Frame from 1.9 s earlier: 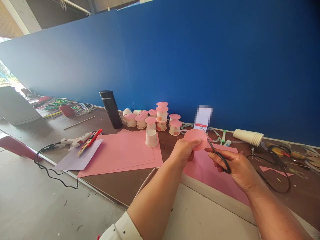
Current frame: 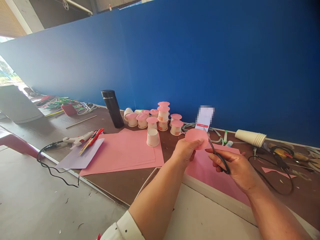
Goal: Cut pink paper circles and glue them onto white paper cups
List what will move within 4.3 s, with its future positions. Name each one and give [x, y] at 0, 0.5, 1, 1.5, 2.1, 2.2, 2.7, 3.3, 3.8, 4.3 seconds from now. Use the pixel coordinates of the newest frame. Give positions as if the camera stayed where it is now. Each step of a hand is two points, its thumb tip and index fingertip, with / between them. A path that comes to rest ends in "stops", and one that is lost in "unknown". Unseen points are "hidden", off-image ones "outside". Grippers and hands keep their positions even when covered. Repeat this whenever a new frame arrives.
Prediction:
left hand: [203, 138]/[198, 139] [205, 140]/[198, 139] [205, 139]/[198, 139] [204, 139]/[198, 140] [204, 139]/[198, 140] [204, 139]/[198, 140] [207, 142]/[202, 142] stops

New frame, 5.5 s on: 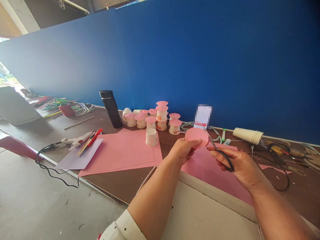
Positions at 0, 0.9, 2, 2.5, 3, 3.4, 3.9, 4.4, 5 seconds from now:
black-handled scissors: [218, 151] [218, 150] [217, 151] [217, 151] [226, 146] [233, 144] [224, 144] [222, 142] [220, 141]
pink paper circle: [197, 137] [196, 137] [195, 136] [195, 136] [196, 133] [199, 137] [195, 136] [204, 136] [206, 140]
left hand: [203, 139]/[197, 140] [202, 139]/[196, 140] [200, 138]/[194, 140] [200, 139]/[195, 141] [205, 138]/[197, 139] [209, 142]/[200, 140] [202, 141]/[195, 141] [211, 140]/[203, 142] [211, 140]/[207, 141]
right hand: [210, 151]/[207, 149] [210, 151]/[207, 150] [209, 150]/[207, 151] [208, 152]/[207, 150] [219, 143]/[216, 144] [225, 140]/[225, 138] [216, 137]/[216, 137] [212, 139]/[214, 136] [210, 141]/[212, 137]

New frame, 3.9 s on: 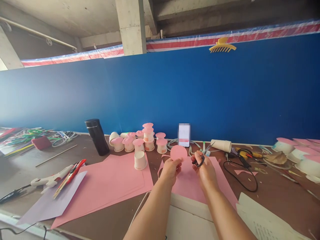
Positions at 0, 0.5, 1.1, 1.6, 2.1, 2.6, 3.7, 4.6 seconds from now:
black-handled scissors: [202, 157] [201, 155] [199, 155] [196, 159] [190, 162] stops
pink paper circle: [178, 153] [186, 151] [188, 155] [179, 151] [176, 149] stops
left hand: [184, 157]/[180, 158] [191, 155]/[187, 157] [191, 155]/[190, 156] [181, 150]/[179, 148] [178, 148]/[177, 148] stops
right hand: [195, 152]/[196, 151] [193, 153]/[195, 150] [191, 156]/[193, 151] [190, 155]/[187, 154] [185, 159]/[181, 159] [184, 160]/[180, 160] stops

